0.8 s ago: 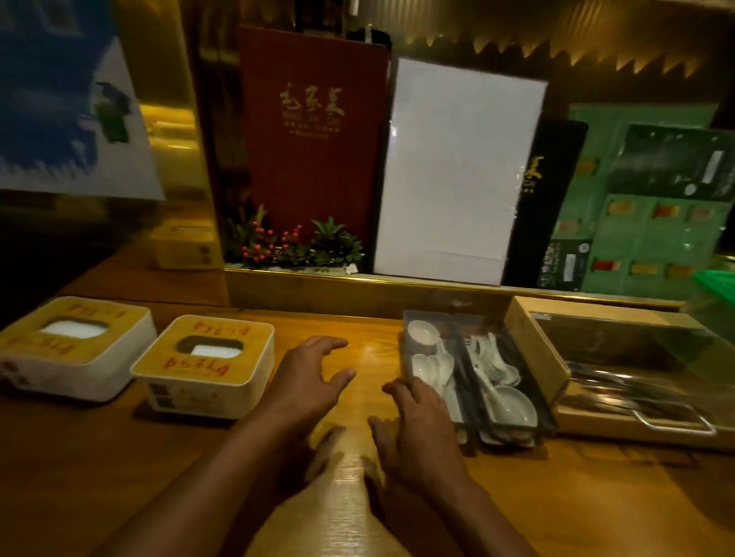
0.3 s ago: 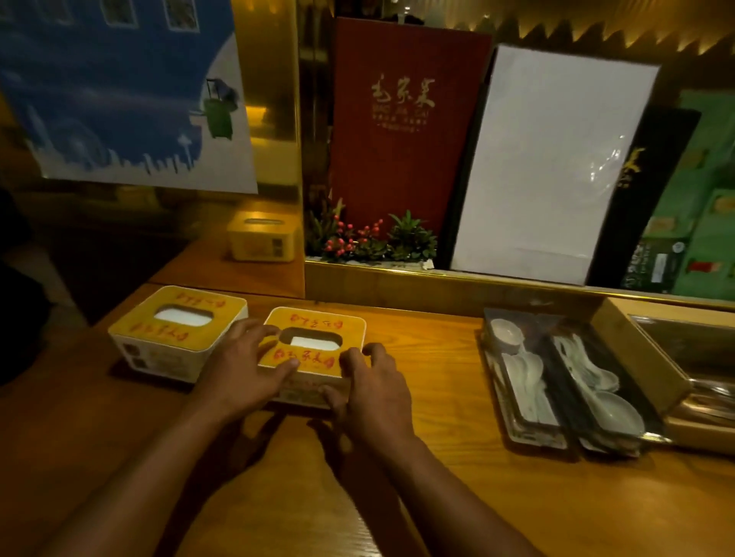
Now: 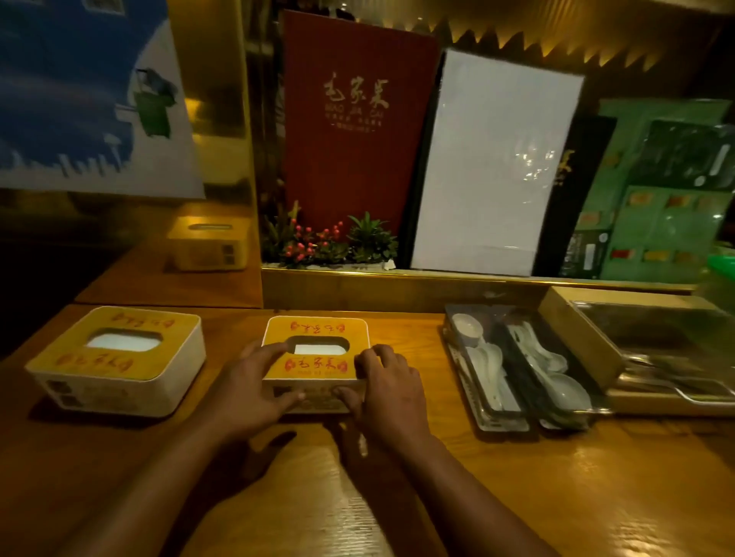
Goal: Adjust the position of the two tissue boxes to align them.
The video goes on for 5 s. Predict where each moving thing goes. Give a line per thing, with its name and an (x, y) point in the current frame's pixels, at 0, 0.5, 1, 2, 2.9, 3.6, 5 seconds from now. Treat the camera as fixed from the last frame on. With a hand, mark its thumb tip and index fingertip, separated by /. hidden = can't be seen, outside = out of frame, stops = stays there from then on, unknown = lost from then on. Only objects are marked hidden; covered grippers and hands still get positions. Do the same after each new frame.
white tissue box with yellow lid: (316, 361) (396, 338) (409, 326) stops
white tissue box with yellow lid: (119, 358) (119, 358) (119, 358) (119, 358) (157, 353) (305, 325) (323, 320)
left hand: (303, 391)/(291, 337) (375, 358)/(373, 317) (389, 345)/(388, 303) (356, 338)/(349, 301) (107, 373)/(98, 339) (276, 335)/(273, 310) (298, 326)/(292, 304)
right hand: (337, 387)/(357, 365) (430, 359)/(437, 325) (444, 345)/(451, 313) (425, 339)/(435, 316) (157, 387)/(180, 358) (329, 343)/(340, 325) (348, 332)/(361, 314)

